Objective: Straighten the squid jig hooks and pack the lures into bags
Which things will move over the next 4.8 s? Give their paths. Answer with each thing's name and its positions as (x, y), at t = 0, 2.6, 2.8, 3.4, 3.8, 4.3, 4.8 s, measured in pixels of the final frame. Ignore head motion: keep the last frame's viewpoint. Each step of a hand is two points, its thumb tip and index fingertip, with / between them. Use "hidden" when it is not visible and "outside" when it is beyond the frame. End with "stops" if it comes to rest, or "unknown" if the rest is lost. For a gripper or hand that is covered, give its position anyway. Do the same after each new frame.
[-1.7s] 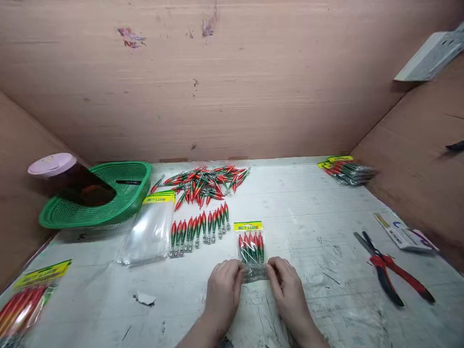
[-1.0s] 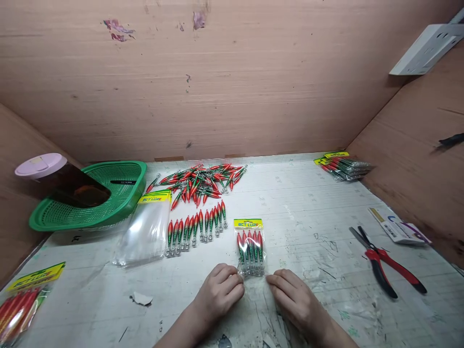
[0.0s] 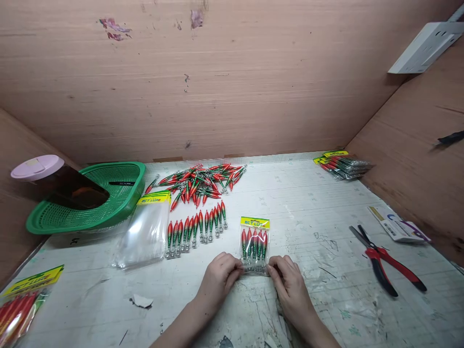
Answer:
clear lure bag with yellow header: (254, 246) (342, 162) stops
clear lure bag with yellow header: (144, 230) (144, 230) (144, 230) (132, 237) (112, 275) (150, 264) (157, 260)
red and green squid jig: (223, 214) (223, 214) (223, 214) (223, 214) (224, 213) (204, 248) (175, 277)
left hand: (239, 268)/(241, 272) (159, 251)/(151, 240) (134, 234)/(122, 236) (107, 241)/(102, 250) (130, 267)/(125, 254) (158, 254)/(157, 255) (142, 277)/(170, 241)
right hand: (269, 265)/(268, 275) (307, 177)/(309, 169) (264, 223)/(260, 216) (238, 244)/(237, 246) (223, 216)/(227, 214) (220, 252)/(220, 256) (201, 267)/(193, 279)

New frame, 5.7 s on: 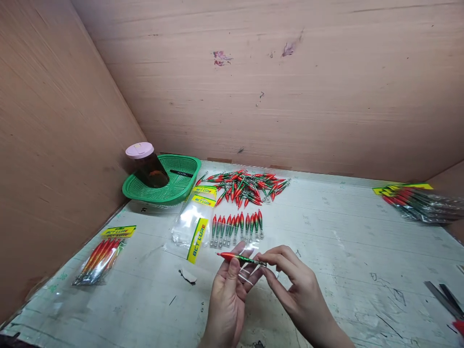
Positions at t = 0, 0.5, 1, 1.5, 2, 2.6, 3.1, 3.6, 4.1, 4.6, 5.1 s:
clear lure bag with yellow header: (221, 251) (226, 255) (223, 269) (211, 264) (227, 262) (224, 261) (240, 271) (237, 272) (239, 271) (235, 265) (239, 270)
red and green squid jig: (239, 258) (230, 259) (223, 271) (210, 268) (226, 272) (249, 281) (256, 281) (257, 284) (252, 276) (248, 272) (247, 271)
red and green squid jig: (260, 222) (260, 222) (260, 222) (268, 223) (261, 271) (246, 262) (262, 257) (247, 261) (247, 263) (245, 261) (247, 258)
left hand: (237, 257)/(240, 245) (231, 262)/(242, 243) (216, 258)/(222, 240) (201, 253)/(216, 236) (223, 253)/(238, 241) (226, 255)/(234, 240) (237, 256)/(249, 248) (235, 259)/(247, 247) (240, 267)/(254, 249) (239, 261)/(251, 240) (229, 257)/(257, 246)
right hand: (267, 267)/(255, 260) (264, 278)/(246, 267) (279, 250)/(269, 240) (273, 238)/(271, 237) (284, 279)/(269, 281) (290, 304)/(262, 276) (291, 285)/(269, 267) (278, 308)/(273, 292) (285, 289)/(274, 292) (282, 287)/(273, 290) (289, 293)/(272, 296)

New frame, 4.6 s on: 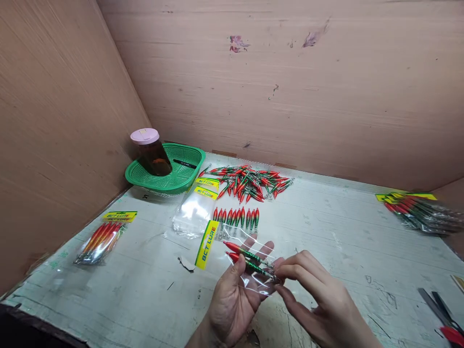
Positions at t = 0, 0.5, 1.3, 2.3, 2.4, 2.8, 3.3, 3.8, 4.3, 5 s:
clear lure bag with yellow header: (236, 257) (240, 262) (241, 262) (228, 269) (228, 267) (231, 264) (235, 256) (237, 260) (246, 267) (240, 265)
red and green squid jig: (249, 265) (249, 263) (250, 263) (231, 284) (230, 280) (234, 273) (238, 259) (238, 264) (250, 273) (241, 276)
red and green squid jig: (245, 254) (248, 252) (250, 254) (233, 271) (231, 268) (237, 263) (241, 252) (243, 258) (251, 263) (242, 264)
left hand: (241, 253)/(253, 234) (231, 249)/(260, 240) (247, 261)/(261, 242) (239, 270)/(259, 244) (241, 266)/(260, 244) (252, 270)/(254, 245) (236, 255)/(247, 245) (243, 259)/(252, 250) (239, 258)/(253, 246) (226, 254)/(249, 241)
right hand: (283, 281)/(275, 284) (289, 287)/(273, 289) (278, 278)/(277, 272) (264, 283)/(261, 282) (259, 286)/(256, 278) (261, 284)/(258, 275) (261, 282)/(258, 276) (269, 275)/(264, 270) (279, 275)/(277, 283) (276, 281)/(258, 276)

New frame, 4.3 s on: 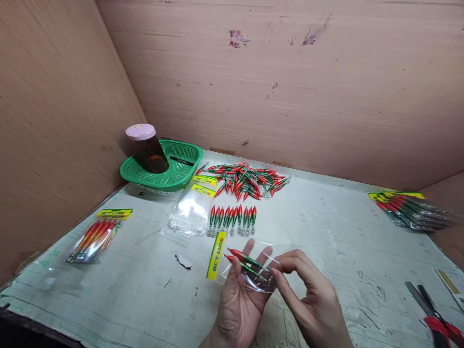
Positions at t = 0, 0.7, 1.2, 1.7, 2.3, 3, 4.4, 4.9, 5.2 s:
clear lure bag with yellow header: (244, 264) (238, 261) (210, 257) (206, 256) (230, 258) (230, 260) (228, 263) (217, 263) (213, 262)
red and green squid jig: (247, 270) (239, 272) (207, 265) (203, 263) (226, 270) (227, 272) (224, 275) (212, 275) (208, 274)
red and green squid jig: (249, 260) (240, 260) (209, 256) (206, 254) (228, 261) (230, 263) (229, 267) (216, 266) (213, 265)
red and green squid jig: (254, 217) (254, 217) (254, 217) (274, 224) (241, 255) (234, 254) (231, 259) (218, 258) (215, 257)
red and green squid jig: (249, 218) (249, 218) (249, 218) (249, 218) (249, 218) (249, 218) (240, 254) (224, 251) (219, 249)
left hand: (237, 255)/(251, 243) (225, 251)/(247, 238) (204, 246)/(219, 229) (202, 243)/(217, 226) (227, 249)/(241, 235) (228, 251)/(241, 237) (226, 252)/(238, 240) (216, 254)/(224, 236) (212, 252)/(218, 233)
right hand: (277, 271)/(274, 278) (274, 277)/(256, 272) (276, 236)/(273, 234) (284, 238)/(282, 234) (278, 281)/(258, 265) (276, 273)/(271, 276) (280, 276)/(265, 277) (265, 230)/(264, 230) (239, 229)/(240, 228)

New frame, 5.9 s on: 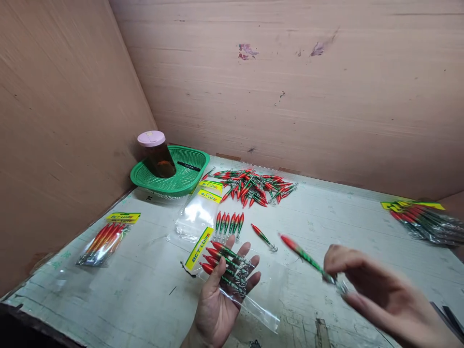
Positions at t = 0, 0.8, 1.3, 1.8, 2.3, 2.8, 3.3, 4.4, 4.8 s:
clear lure bag with yellow header: (224, 270) (235, 268) (233, 269) (236, 270) (241, 273) (246, 274) (274, 286) (266, 283) (267, 282)
red and green squid jig: (220, 279) (227, 284) (227, 285) (229, 285) (234, 288) (238, 290) (264, 287) (257, 285) (258, 285)
red and green squid jig: (223, 271) (233, 276) (232, 277) (235, 278) (239, 280) (244, 282) (270, 286) (263, 285) (263, 285)
red and green squid jig: (226, 263) (236, 268) (235, 269) (237, 269) (243, 272) (249, 274) (276, 285) (268, 285) (268, 285)
red and green squid jig: (231, 255) (242, 260) (241, 261) (244, 262) (250, 266) (258, 270) (287, 285) (277, 284) (278, 284)
red and green squid jig: (310, 261) (263, 269) (260, 268) (260, 268) (262, 268) (267, 269) (291, 285) (280, 285) (281, 285)
left hand: (225, 257)/(231, 240) (233, 263)/(244, 245) (234, 266)/(242, 240) (237, 268)/(245, 242) (243, 269)/(253, 249) (252, 276)/(262, 255) (282, 292)/(294, 297) (271, 324)/(273, 302) (273, 331)/(272, 300)
right hand: (343, 294)/(331, 278) (314, 321)/(286, 296) (302, 303)/(283, 298) (303, 306)/(286, 305) (304, 310)/(287, 303) (305, 302)/(301, 314) (309, 325)/(307, 336) outside outside

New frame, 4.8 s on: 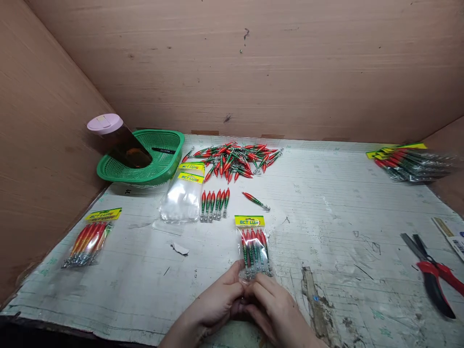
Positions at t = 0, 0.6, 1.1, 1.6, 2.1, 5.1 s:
left hand: (258, 287)/(259, 261) (257, 293)/(255, 262) (227, 292)/(242, 277) (246, 295)/(251, 293) (236, 284)/(243, 293) (169, 199)/(166, 195)
right hand: (251, 302)/(247, 306) (301, 287)/(302, 299) (304, 299)/(284, 284) (287, 305)/(268, 295) (279, 279)/(276, 288) (339, 166)/(338, 158)

